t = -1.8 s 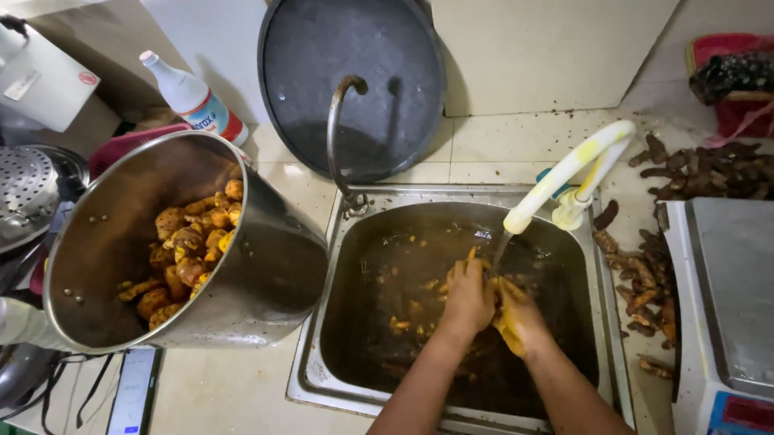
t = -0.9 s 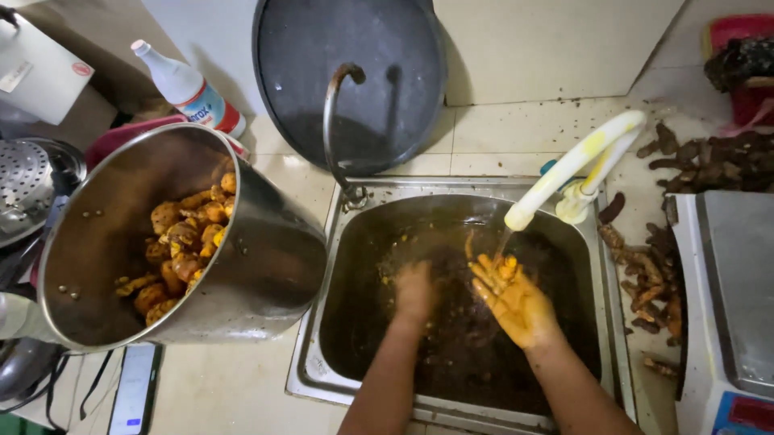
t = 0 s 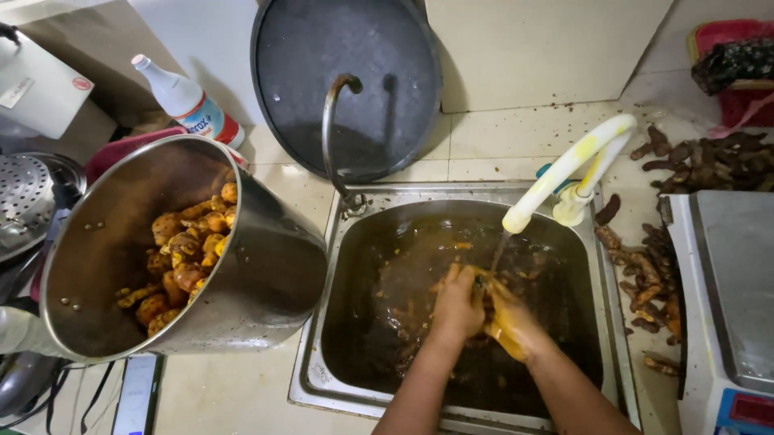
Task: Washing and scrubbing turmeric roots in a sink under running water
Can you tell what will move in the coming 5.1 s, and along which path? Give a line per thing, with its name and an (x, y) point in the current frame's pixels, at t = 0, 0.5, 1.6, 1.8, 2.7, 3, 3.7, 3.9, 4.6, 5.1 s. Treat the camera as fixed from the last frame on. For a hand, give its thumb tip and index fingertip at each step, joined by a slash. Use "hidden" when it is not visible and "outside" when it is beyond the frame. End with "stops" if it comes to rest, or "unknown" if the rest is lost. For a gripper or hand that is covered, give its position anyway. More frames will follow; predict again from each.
steel wool scrubber: (479, 285) (475, 268) (466, 266) (471, 271) (496, 289) (497, 275) (474, 273) (501, 284) (480, 283) (429, 286)
small bunch of orange turmeric roots: (491, 282) (499, 277) (499, 282) (510, 281) (518, 277) (516, 277) (516, 273) (515, 280) (498, 267) (494, 279)
left hand: (472, 297)/(479, 277) (479, 276)/(477, 254) (474, 266)/(467, 249) (507, 284)/(499, 268) (497, 272)/(494, 272) (501, 273)/(494, 266) (474, 259)/(472, 256) (505, 287)/(500, 265) (489, 282)/(489, 271) (426, 290)/(416, 281)
right hand: (486, 286)/(477, 273) (506, 270)/(492, 266) (511, 275)/(493, 271) (504, 281)/(499, 275) (524, 276)/(518, 266) (524, 276)/(517, 269) (524, 277)/(516, 265) (520, 282)/(508, 275) (507, 273)/(495, 261) (507, 270)/(495, 266)

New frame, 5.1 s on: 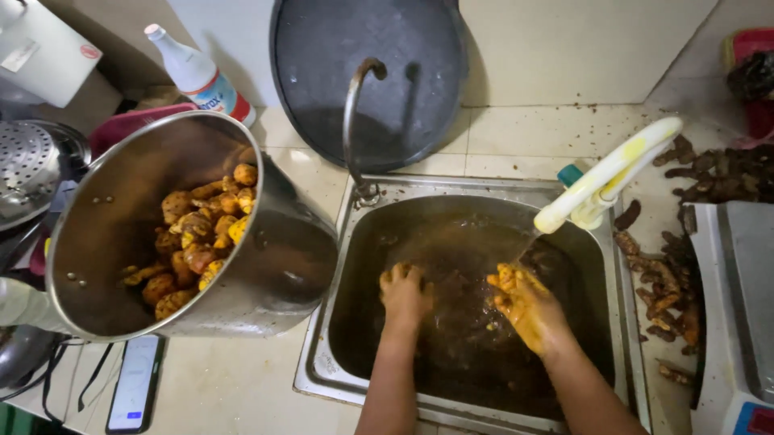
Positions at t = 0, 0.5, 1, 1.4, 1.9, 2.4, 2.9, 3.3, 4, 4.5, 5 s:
steel wool scrubber: (443, 278) (396, 273) (396, 273) (396, 273) (396, 273) (396, 273) (396, 273) (396, 273) (396, 273) (396, 273) hidden
small bunch of orange turmeric roots: (503, 280) (511, 276) (530, 280) (354, 276) hidden hidden hidden hidden hidden hidden hidden
handful of brown turmeric roots: hidden hidden hidden hidden hidden hidden (481, 310) (486, 316) (485, 357) (489, 326) (481, 308)
left hand: (432, 287)/(421, 277) (507, 264)/(515, 260) (523, 265)/(540, 274) (357, 303)/(365, 307) (419, 292)/(422, 284) (470, 330)/(468, 309) (483, 323)/(470, 311) (477, 323)/(467, 320) (496, 329)/(475, 338) (454, 286)/(464, 314) (448, 273)/(465, 296)
right hand: (517, 272)/(505, 267) (528, 261)/(521, 271) (534, 209)/(536, 210) (560, 197)/(556, 188) (537, 208)/(515, 187) (479, 312)/(470, 290) (486, 320)/(481, 303) (495, 296)/(487, 290) (490, 333)/(496, 345) (516, 281)/(499, 310) (518, 274)/(489, 289)

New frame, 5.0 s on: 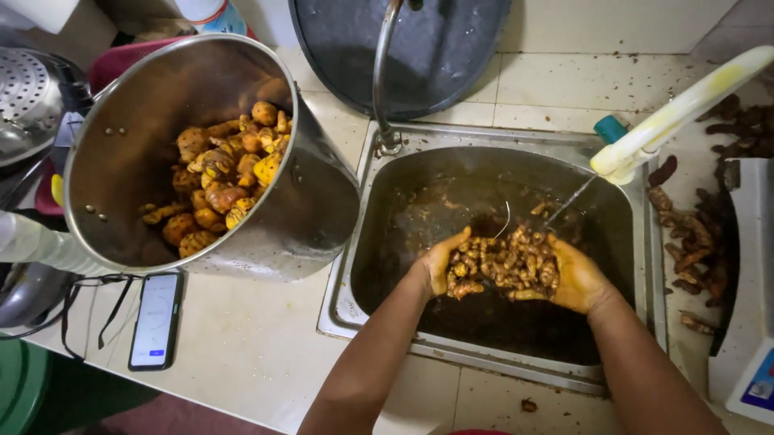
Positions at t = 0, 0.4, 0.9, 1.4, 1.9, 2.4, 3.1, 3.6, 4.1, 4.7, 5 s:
steel wool scrubber: hidden hidden hidden hidden hidden (478, 207) (538, 221) (547, 209) (466, 221) (537, 200) (528, 184)
handful of brown turmeric roots: (502, 263) (498, 255) (512, 265) (541, 251) (542, 243) (526, 242) (538, 241) (544, 241) (541, 239) (539, 239) (538, 227)
left hand: (471, 228)/(484, 253) (466, 241)/(483, 232) (469, 239)/(473, 230) (457, 261)/(450, 237) (445, 234)/(449, 214) (481, 226)/(465, 204) (536, 233)/(530, 219) (545, 220)/(536, 211) (482, 260)/(467, 231) (533, 218)/(513, 201) (531, 198)/(516, 191)
right hand: (545, 230)/(512, 246) (555, 239)/(515, 228) (546, 241)/(519, 246) (544, 240)/(542, 228) (558, 229)/(549, 230) (541, 225)/(530, 231) (544, 224)/(533, 223) (559, 227)/(545, 221) (568, 224)/(547, 238) (526, 243)/(527, 222) (539, 236)/(542, 218)

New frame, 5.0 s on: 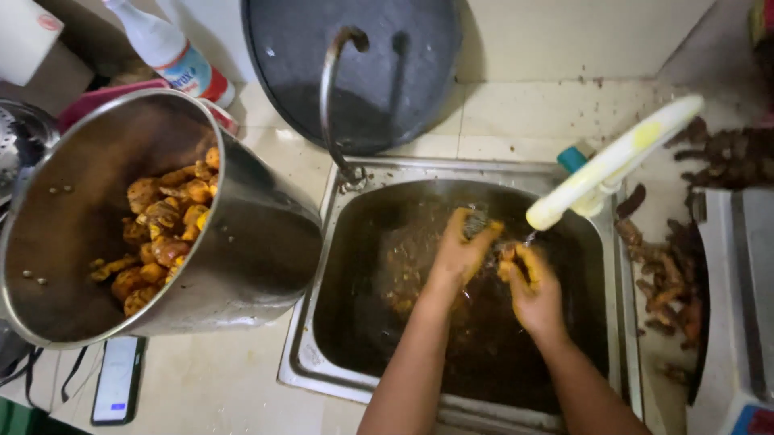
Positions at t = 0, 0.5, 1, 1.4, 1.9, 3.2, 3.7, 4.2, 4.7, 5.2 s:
steel wool scrubber: (476, 225) (477, 220) (509, 239) (428, 242) (487, 226) (443, 241) (440, 232) (470, 240) (487, 228) (501, 228)
handful of brown turmeric roots: (509, 256) (505, 254) (520, 260) (505, 253) (510, 267) (503, 258) (496, 268) (503, 264) (505, 255) (510, 262)
left hand: (498, 228)/(484, 220) (495, 220)/(481, 212) (518, 249)/(502, 231) (450, 271)/(435, 238) (496, 239)/(475, 227) (454, 245)/(441, 235) (452, 242)/(432, 227) (485, 251)/(475, 231) (496, 233)/(481, 219) (515, 238)/(503, 222)
right hand: (511, 265)/(513, 247) (514, 265)/(513, 248) (512, 263)/(516, 245) (505, 263)/(506, 243) (504, 272)/(506, 253) (494, 268)/(503, 247) (491, 278)/(496, 255) (504, 261)/(508, 248) (510, 257)/(511, 242) (508, 262)/(510, 249)

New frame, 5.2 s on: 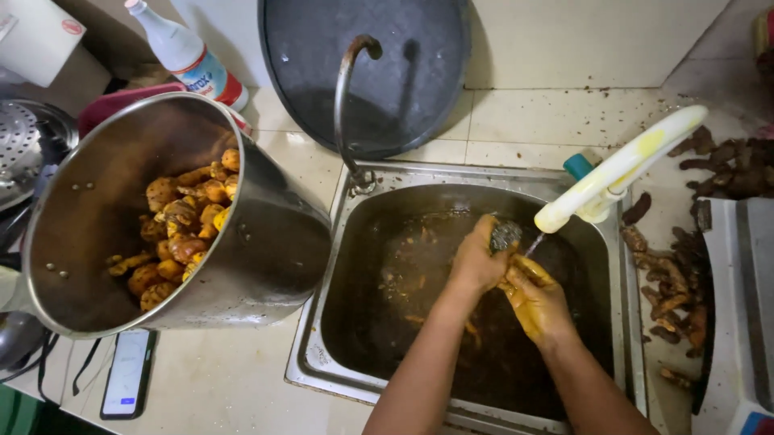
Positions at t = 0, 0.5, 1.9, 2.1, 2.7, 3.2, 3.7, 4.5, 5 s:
steel wool scrubber: (504, 236) (491, 252) (482, 255) (485, 248) (471, 261) hidden hidden (496, 258) (481, 261)
handful of brown turmeric roots: (513, 269) (511, 274) (503, 275) (498, 273) (498, 273) (504, 273) (498, 271) (507, 278) (496, 281)
left hand: (518, 246)/(506, 230) (507, 258)/(498, 244) (493, 258)/(483, 250) (490, 248)/(480, 244) (474, 245)/(469, 241) (498, 260)/(489, 257) (451, 252)/(441, 241) (498, 270)/(492, 255) (486, 270)/(475, 256)
right hand: (510, 269)/(513, 257) (508, 275)/(515, 262) (503, 267)/(499, 253) (499, 273)/(497, 256) (503, 264)/(495, 253) (502, 273)/(497, 251) (506, 269)/(496, 256) (499, 268)/(494, 254) (500, 275)/(498, 272)

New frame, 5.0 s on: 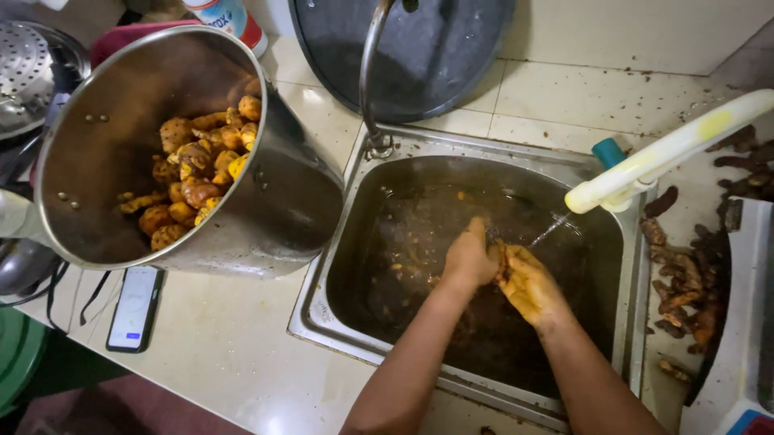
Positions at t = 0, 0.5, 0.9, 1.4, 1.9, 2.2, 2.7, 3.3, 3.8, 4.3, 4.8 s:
steel wool scrubber: (491, 238) (484, 236) (478, 234) (486, 220) (493, 225) (499, 233) (509, 247) (478, 234) (518, 233) (532, 240) (544, 244)
handful of brown turmeric roots: (503, 260) (495, 258) (513, 253) (508, 253) (512, 254) (516, 252) (521, 259) (531, 258) (529, 254) (539, 261) (548, 263)
left hand: (495, 247)/(485, 232) (465, 235)/(455, 219) (494, 244)/(486, 221) (494, 224)/(481, 215) (497, 240)/(489, 222) (487, 257)/(476, 230) (519, 256)/(516, 234) (486, 243)/(475, 224) (530, 247)/(522, 233) (540, 255)/(537, 234) (551, 261)/(542, 240)
right hand: (508, 254)/(506, 250) (499, 252)/(489, 243) (520, 245)/(511, 240) (514, 245)/(507, 236) (520, 246)/(514, 240) (527, 240)/(514, 233) (526, 238)/(522, 235) (538, 243)/(526, 257) (539, 247)/(523, 256) (553, 236)/(535, 242) (564, 231)/(543, 244)

